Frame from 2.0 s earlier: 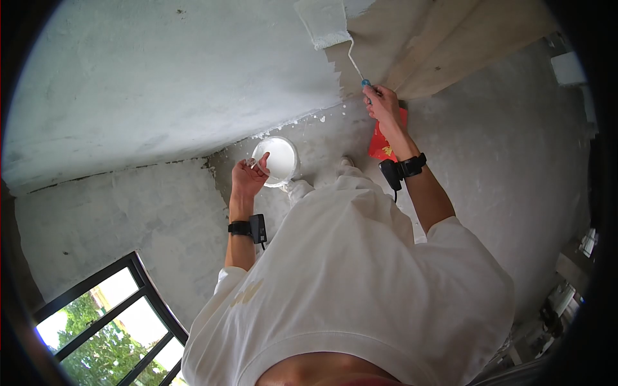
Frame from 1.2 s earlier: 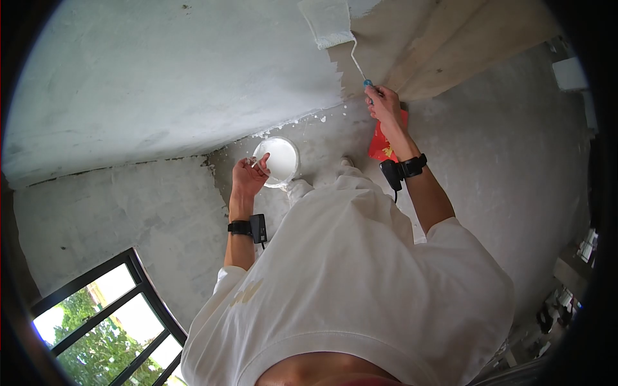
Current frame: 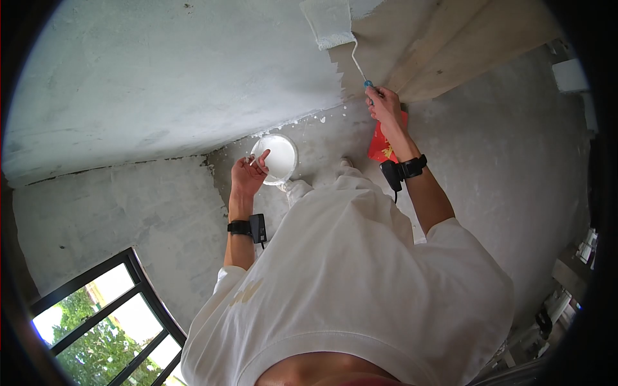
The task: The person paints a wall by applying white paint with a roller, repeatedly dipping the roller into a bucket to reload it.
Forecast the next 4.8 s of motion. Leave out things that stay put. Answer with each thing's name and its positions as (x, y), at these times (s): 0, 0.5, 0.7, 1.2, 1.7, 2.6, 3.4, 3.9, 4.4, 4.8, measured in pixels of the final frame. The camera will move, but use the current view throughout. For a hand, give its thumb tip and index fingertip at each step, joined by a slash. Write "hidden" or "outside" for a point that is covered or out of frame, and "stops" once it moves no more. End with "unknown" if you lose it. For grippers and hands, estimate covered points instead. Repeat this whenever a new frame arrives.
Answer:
paint roller with blue handle: (353, 56) (354, 56) (353, 56) (353, 56) (352, 57) (352, 57) (353, 59) (356, 70) (359, 81) (357, 77)
small white paint bucket: (274, 159) (275, 158) (274, 158) (275, 159) (273, 159) (273, 157) (269, 161) (267, 163) (265, 169) (262, 173)
left hand: (246, 159)/(253, 157) (246, 158)/(252, 156) (246, 158)/(252, 157) (248, 159)/(252, 159) (246, 159)/(255, 156) (242, 155)/(248, 159) (238, 158)/(254, 155) (235, 163)/(250, 159) (231, 168)/(246, 167) (230, 174)/(243, 174)

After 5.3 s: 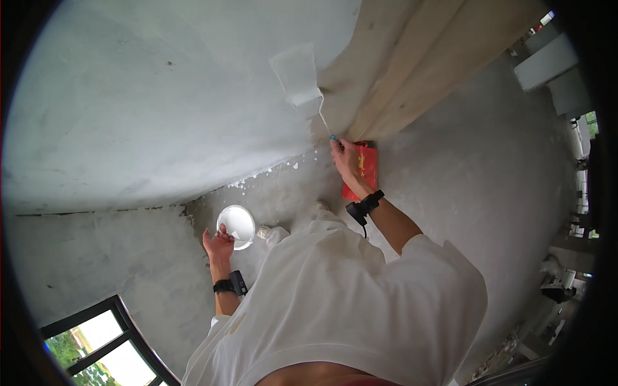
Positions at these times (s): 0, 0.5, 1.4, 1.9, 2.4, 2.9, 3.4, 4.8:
paint roller with blue handle: (320, 111) (302, 68) (315, 113) (294, 78) (308, 47) (329, 96) (341, 66) (338, 107)
left hand: (207, 229)/(219, 229) (206, 231)/(219, 231) (205, 237)/(217, 235) (205, 236)/(218, 233) (207, 235)/(219, 234) (205, 236)/(218, 234) (207, 232)/(220, 232) (218, 223)/(230, 224)
right hand: (332, 143)/(334, 148) (320, 118)/(319, 123) (325, 138)/(327, 143) (314, 118)/(316, 120) (322, 93)/(318, 98) (340, 125)/(339, 131) (355, 109)/(353, 120) (350, 134)/(351, 146)

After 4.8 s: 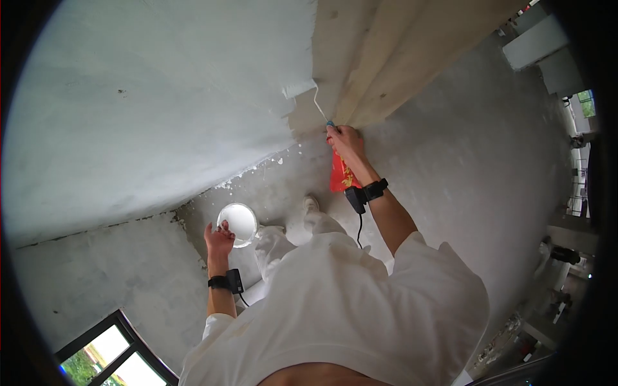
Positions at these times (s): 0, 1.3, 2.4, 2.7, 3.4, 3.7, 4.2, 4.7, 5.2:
paint roller with blue handle: (315, 100) (286, 163) (271, 145) (267, 147) (290, 163) (278, 186) (267, 208) stops
small white paint bucket: (237, 225) (249, 217) (253, 209) (252, 209) (255, 206) (256, 206) (256, 209) (255, 209) (250, 209)
left hand: (210, 224)/(221, 224) (240, 214)/(248, 215) (240, 204)/(249, 204) (239, 205)/(248, 204) (241, 202)/(250, 201) (242, 201)/(250, 201) (242, 202)/(251, 203) (240, 202)/(248, 202) (235, 203)/(243, 203)
right hand: (328, 126)/(331, 137) (303, 191)/(305, 196) (286, 172)/(289, 177) (282, 173)/(284, 179) (301, 179)/(304, 186) (296, 201)/(300, 203) (280, 211)/(284, 209) (284, 212)/(286, 209) (285, 213)/(288, 210)

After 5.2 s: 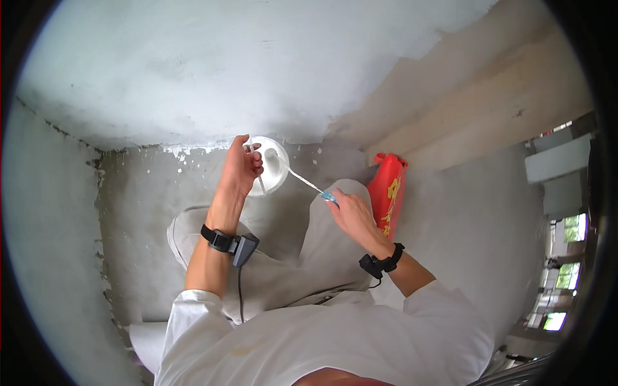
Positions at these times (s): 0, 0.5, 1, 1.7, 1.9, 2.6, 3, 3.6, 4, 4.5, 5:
paint roller with blue handle: (292, 172) (294, 173) (305, 172) (306, 175) (310, 173) (314, 166) (307, 160) (296, 156) (320, 155) (301, 154) (328, 152)
left hand: (245, 138)/(257, 146) (242, 139)/(253, 150) (249, 142)/(257, 151) (250, 141)/(258, 150) (251, 141)/(258, 149) (251, 140)/(259, 149) (252, 141)/(260, 150) stops
right hand: (331, 202)/(335, 200) (333, 203)/(336, 199) (342, 206)/(345, 202) (344, 208)/(348, 205) (348, 206)/(353, 203) (352, 203)/(356, 198) (343, 192)/(347, 190) (335, 186)/(338, 182) (355, 187)/(358, 183) (338, 183)/(343, 181) (357, 191)/(358, 191)

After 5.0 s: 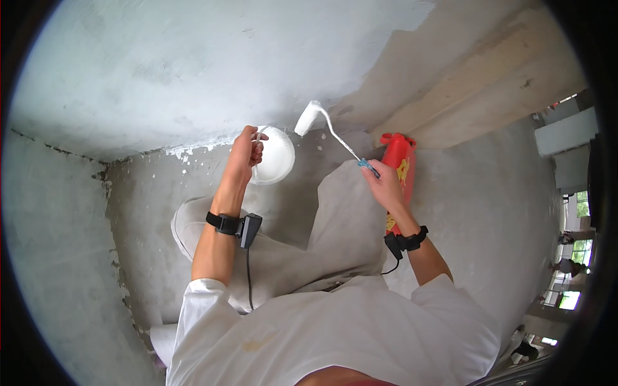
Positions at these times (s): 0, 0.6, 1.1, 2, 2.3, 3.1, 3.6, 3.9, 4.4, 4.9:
paint roller with blue handle: (331, 131) (457, 74) (523, 21) (503, 20) (499, 23) (487, 32) (480, 36) (475, 39) (467, 49) (437, 70)
right hand: (365, 169)/(366, 169) (465, 140)/(455, 146) (527, 79)/(517, 85) (502, 67)/(494, 73) (498, 70)/(489, 76) (486, 78)/(477, 86) (480, 83)/(472, 91) (475, 85)/(467, 93) (467, 98)/(458, 108) (438, 112)/(431, 121)

